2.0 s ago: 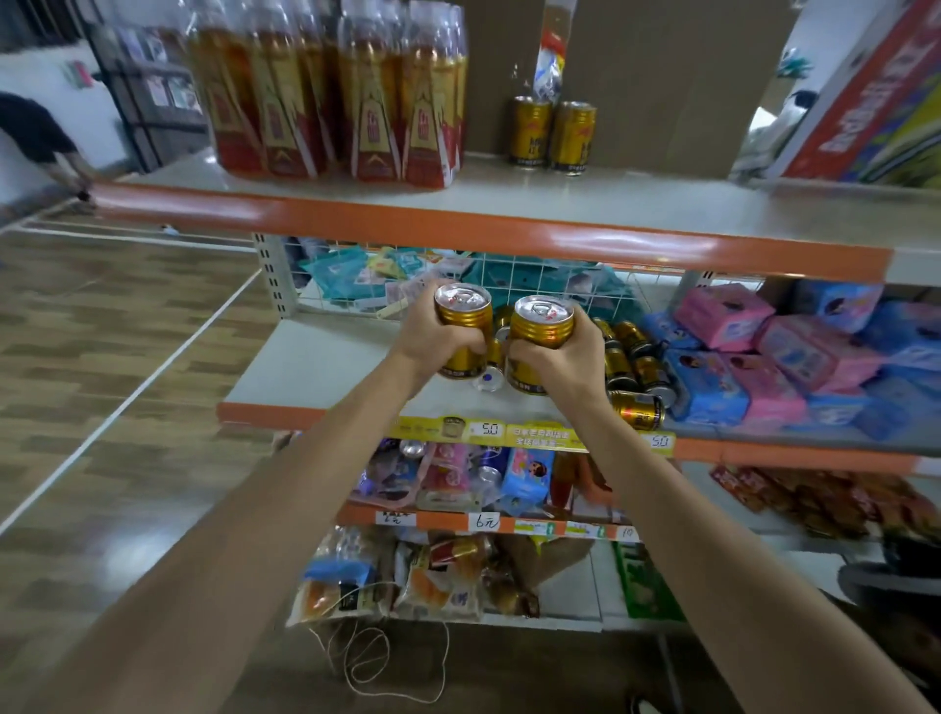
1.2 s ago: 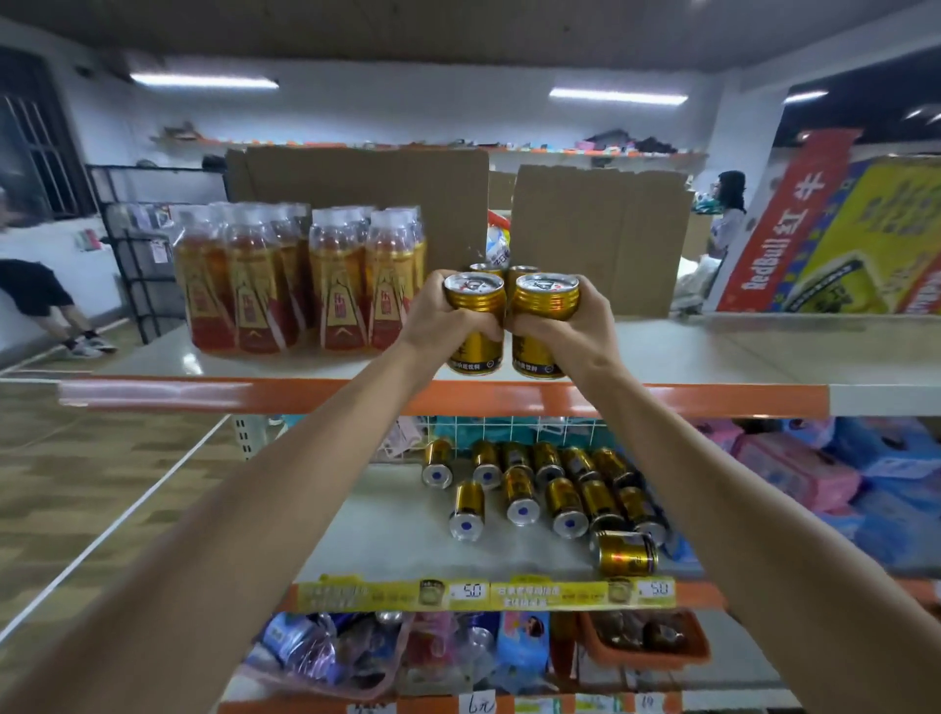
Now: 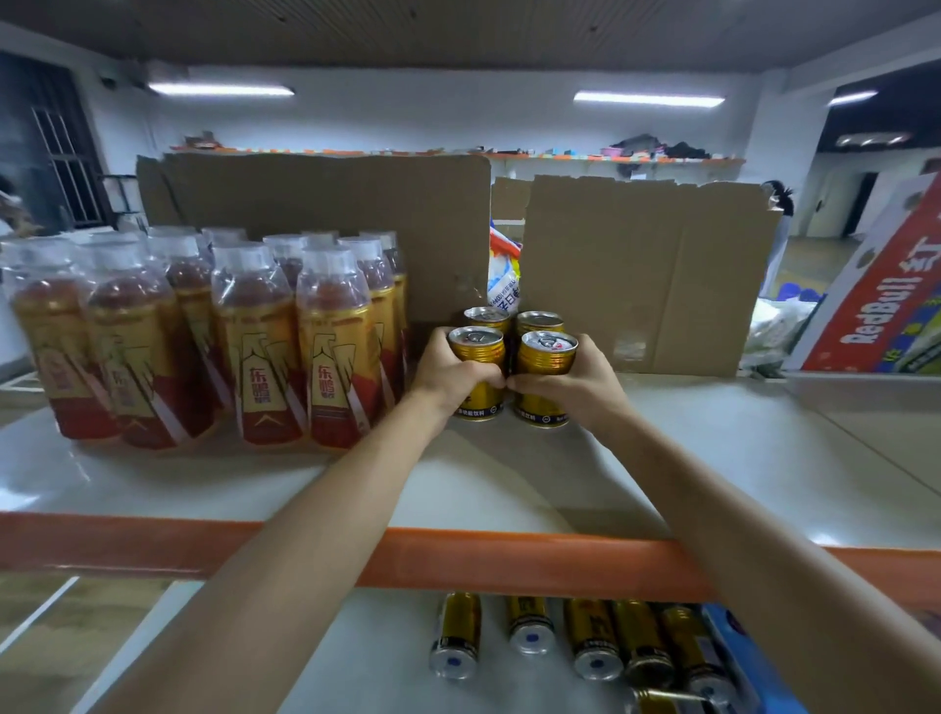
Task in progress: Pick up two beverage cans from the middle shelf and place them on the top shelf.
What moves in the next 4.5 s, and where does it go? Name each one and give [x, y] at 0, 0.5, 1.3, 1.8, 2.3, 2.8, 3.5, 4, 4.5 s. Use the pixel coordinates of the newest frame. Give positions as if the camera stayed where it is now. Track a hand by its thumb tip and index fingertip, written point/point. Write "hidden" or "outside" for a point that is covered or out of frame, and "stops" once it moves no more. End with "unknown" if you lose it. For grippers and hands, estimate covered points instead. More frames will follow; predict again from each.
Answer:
left hand: [512, 384]/[477, 341] [508, 387]/[463, 340] [504, 382]/[474, 337] [505, 385]/[475, 338] [515, 380]/[469, 334] [502, 357]/[478, 327] [415, 632]/[391, 602] outside outside
right hand: [506, 389]/[545, 350] [520, 402]/[557, 364] [521, 393]/[549, 361] [519, 393]/[545, 358] [519, 398]/[555, 358] [603, 392]/[627, 363] [536, 701]/[558, 596] outside outside

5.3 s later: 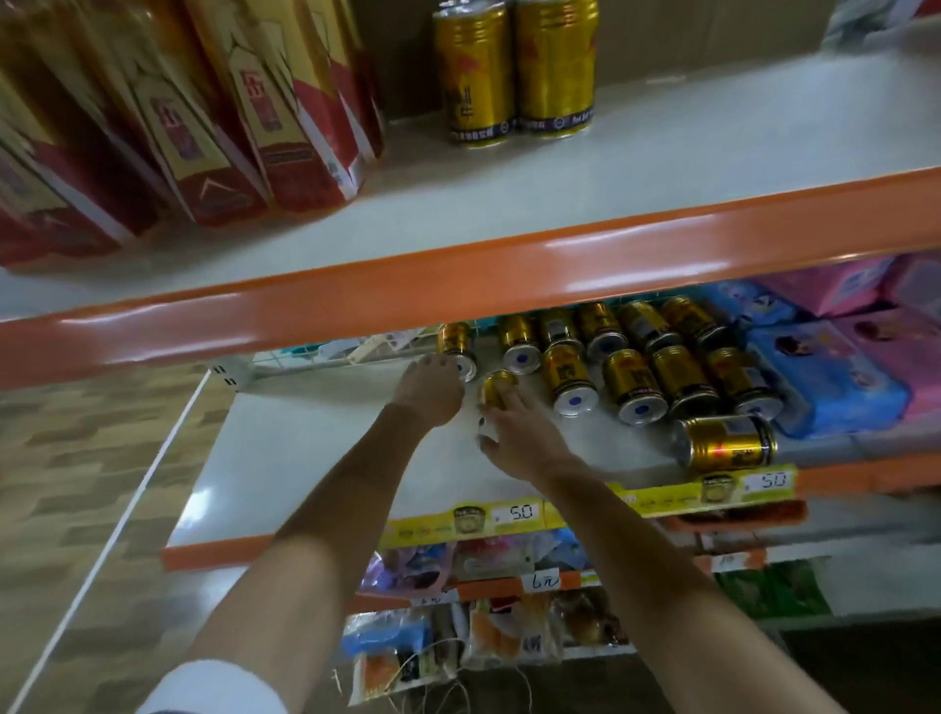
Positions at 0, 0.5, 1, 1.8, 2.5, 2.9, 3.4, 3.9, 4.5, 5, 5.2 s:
gold Red Bull can: [457, 349] [458, 366] [458, 382] [403, 448] [401, 448] [402, 452] [410, 437] [415, 432] [417, 430] [418, 441] [413, 459]
gold Red Bull can: [497, 395] [501, 405] [501, 442] [503, 450] [487, 435] [490, 437] [484, 434] [477, 431] [481, 431] [489, 434] [489, 450]
right hand: [478, 432]/[480, 402] [497, 424]/[492, 419] [490, 464]/[519, 418] [479, 461]/[520, 411] [470, 465]/[490, 411] [467, 464]/[495, 408] [469, 465]/[485, 411] [450, 469]/[479, 404] [455, 455]/[479, 419] [468, 464]/[486, 421] [464, 485]/[483, 430]

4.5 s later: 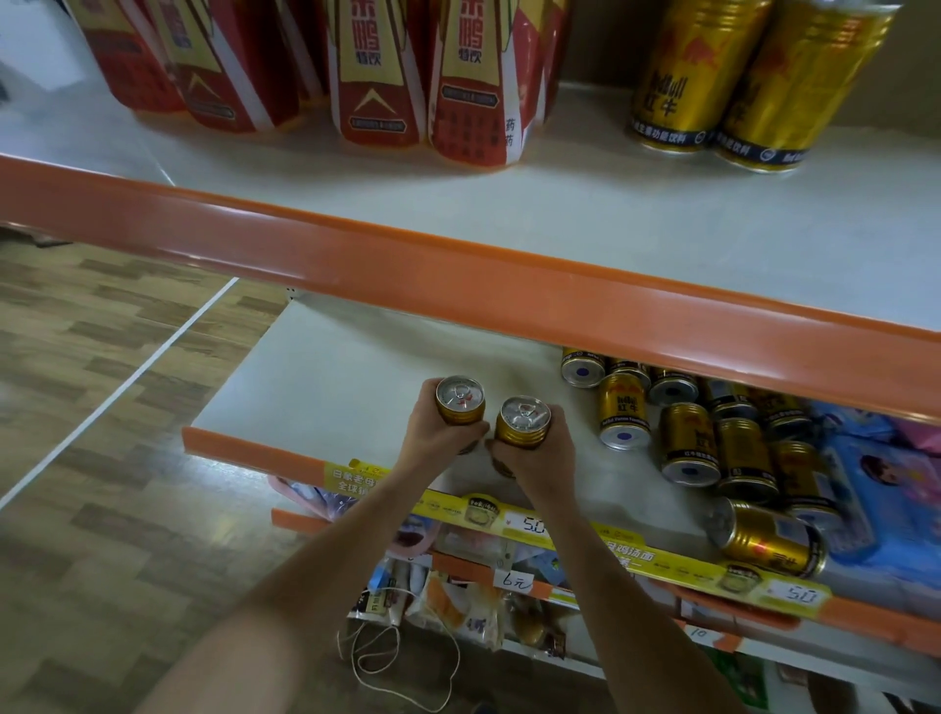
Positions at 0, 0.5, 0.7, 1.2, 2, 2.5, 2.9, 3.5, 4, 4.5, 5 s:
gold Red Bull can: [460, 408] [461, 422] [455, 441] [403, 564] [515, 274] [662, 68] [649, 82] [676, 104] [688, 98] [689, 93] [694, 91]
gold Red Bull can: [520, 431] [532, 441] [531, 461] [528, 593] [812, 441] outside [830, 118] [822, 127] [812, 128] [810, 118] [807, 120]
left hand: [484, 432]/[458, 393] [488, 442]/[457, 397] [487, 460]/[450, 407] [452, 599]/[403, 511] [668, 371]/[532, 74] [811, 73]/outside [744, 79]/outside [758, 122]/[676, 17] [766, 135]/[666, 32] [758, 131]/[677, 30] [771, 135]/[685, 27]
right hand: [489, 446]/[524, 420] [503, 464]/[535, 428] [496, 486]/[533, 439] [472, 628]/[529, 566] [634, 557]/[803, 332] [852, 158]/outside [777, 124]/[816, 38] [756, 139]/[864, 43] [762, 147]/[824, 93] [778, 144]/[900, 46] [779, 148]/[875, 65]

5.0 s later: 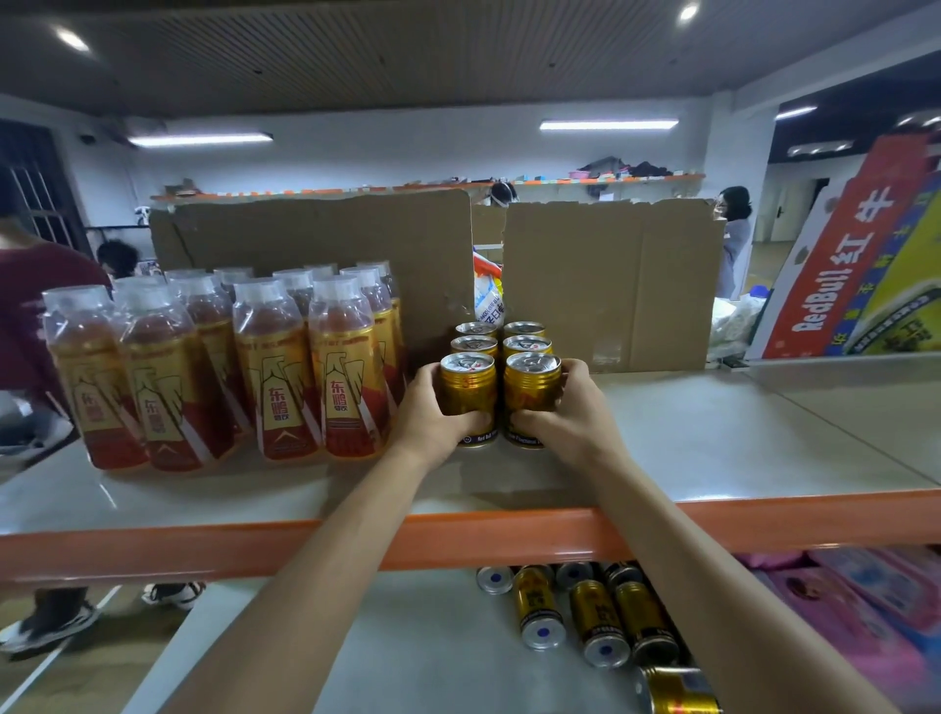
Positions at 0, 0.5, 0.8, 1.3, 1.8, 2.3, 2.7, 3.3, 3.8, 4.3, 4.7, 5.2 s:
gold Red Bull can: [496, 579] [496, 579] [496, 579] [496, 579] [496, 579] [496, 579] [496, 579] [496, 579] [508, 570] [477, 622] [469, 651] [464, 662]
gold Red Bull can: [538, 607] [538, 607] [538, 607] [538, 607] [538, 607] [538, 607] [538, 607] [531, 585] [531, 596] [532, 621] [525, 645] [531, 656]
left hand: [502, 419]/[456, 367] [478, 415]/[457, 399] [437, 418]/[418, 397] [434, 559]/[408, 583] outside outside [501, 669]/[478, 669] [489, 613]/[507, 567] [503, 585]/[508, 559] [470, 659]/[478, 617] [475, 667]/[453, 659] [480, 669]/[467, 658]
right hand: [518, 417]/[545, 374] [505, 421]/[533, 389] [526, 402]/[578, 426] [549, 570]/[583, 489] outside outside [541, 700]/[557, 642] [527, 639]/[521, 594] [530, 633]/[522, 609] [529, 657]/[523, 628] [521, 678]/[523, 638] [530, 696]/[543, 637]

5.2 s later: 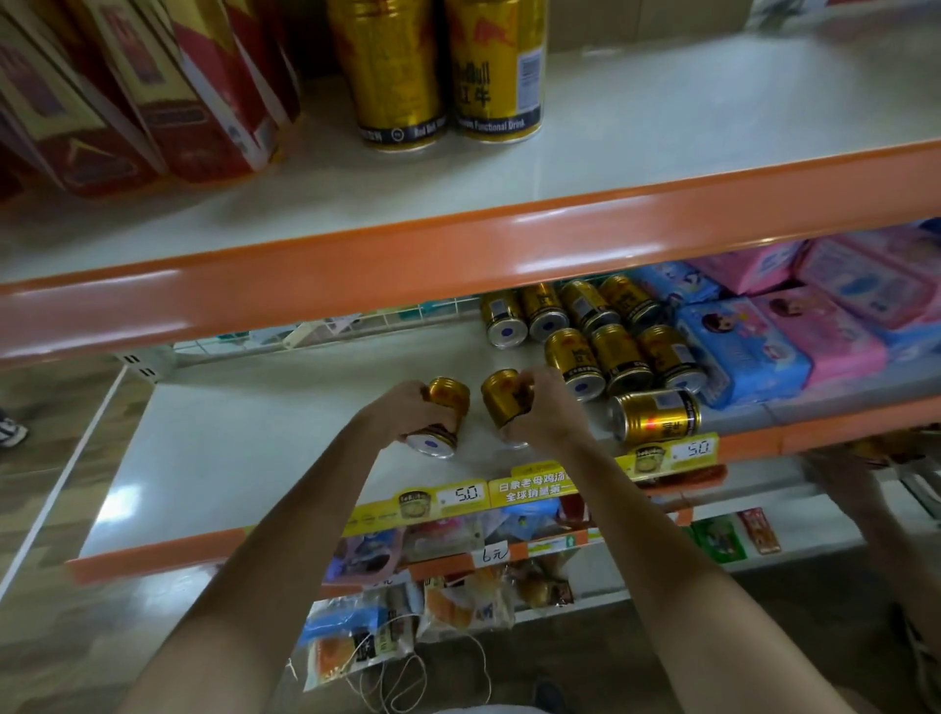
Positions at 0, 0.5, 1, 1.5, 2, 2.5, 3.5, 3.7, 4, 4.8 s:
gold Red Bull can: [440, 415] [414, 422] [414, 422] [415, 423] [415, 423] [419, 418] [429, 410] [428, 409] [425, 407] [415, 414]
gold Red Bull can: [507, 402] [501, 406] [489, 399] [489, 403] [496, 403] [497, 402] [491, 404] [491, 403] [491, 400] [501, 405]
left hand: [457, 419]/[443, 412] [430, 457]/[394, 397] [432, 460]/[398, 398] [432, 455]/[397, 399] [433, 452]/[400, 402] [428, 446]/[405, 394] [461, 417]/[403, 398] [461, 421]/[409, 396] [462, 416]/[397, 376] [448, 419]/[412, 397]
right hand: [508, 433]/[519, 384] [486, 427]/[503, 378] [477, 425]/[496, 364] [467, 426]/[502, 365] [480, 423]/[505, 376] [488, 436]/[507, 379] [473, 436]/[500, 385] [460, 437]/[496, 380] [459, 430]/[507, 367] [480, 429]/[498, 391]

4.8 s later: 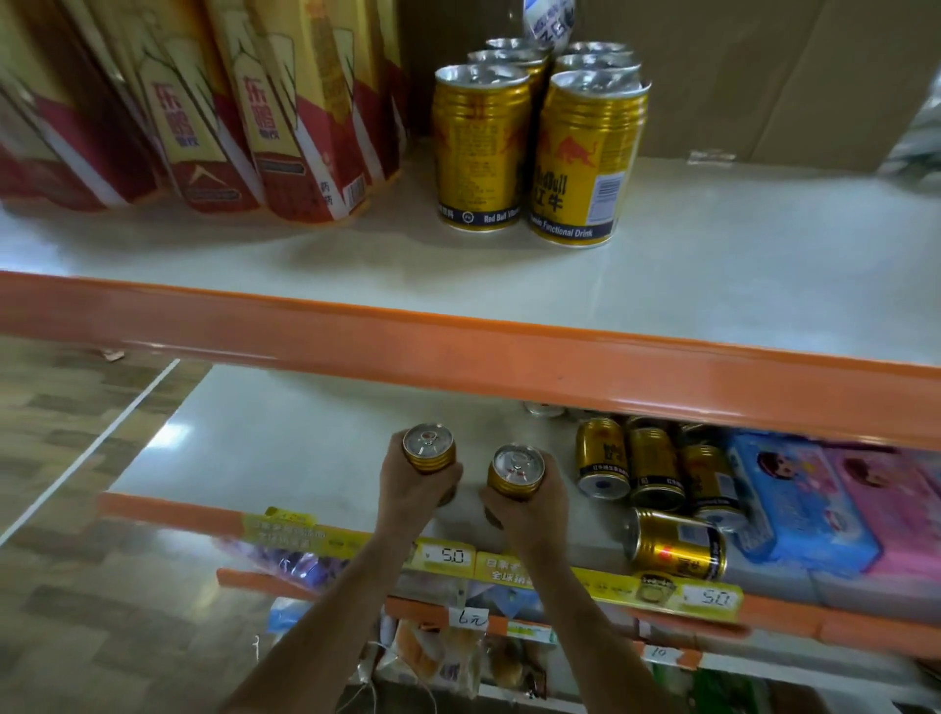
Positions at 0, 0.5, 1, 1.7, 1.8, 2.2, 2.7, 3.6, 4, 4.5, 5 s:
gold Red Bull can: [429, 458] [407, 504] [318, 614] [250, 305] [288, 227] [395, 170] [445, 186] [449, 187] [447, 187] [448, 187] [459, 189]
gold Red Bull can: [513, 480] [502, 533] [428, 674] [484, 349] [541, 291] [600, 198] [580, 207] stops
left hand: [456, 476]/[429, 443] [444, 518]/[404, 466] [366, 633]/[320, 563] [369, 337]/[266, 183] [400, 238]/[306, 112] [477, 152]/[392, 79] [520, 173]/[443, 101] [488, 197]/[418, 110] [505, 198]/[429, 120] [494, 206]/[471, 133] [508, 208]/[485, 137]
right hand: [484, 497]/[514, 464] [460, 544]/[501, 510] [366, 689]/[427, 633] [316, 372]/[458, 206] [368, 292]/[508, 114] [504, 190]/[605, 98] [490, 211]/[546, 197] [528, 237]/[595, 154] [532, 242]/[590, 127] [535, 240]/[583, 144] [522, 234]/[579, 143]

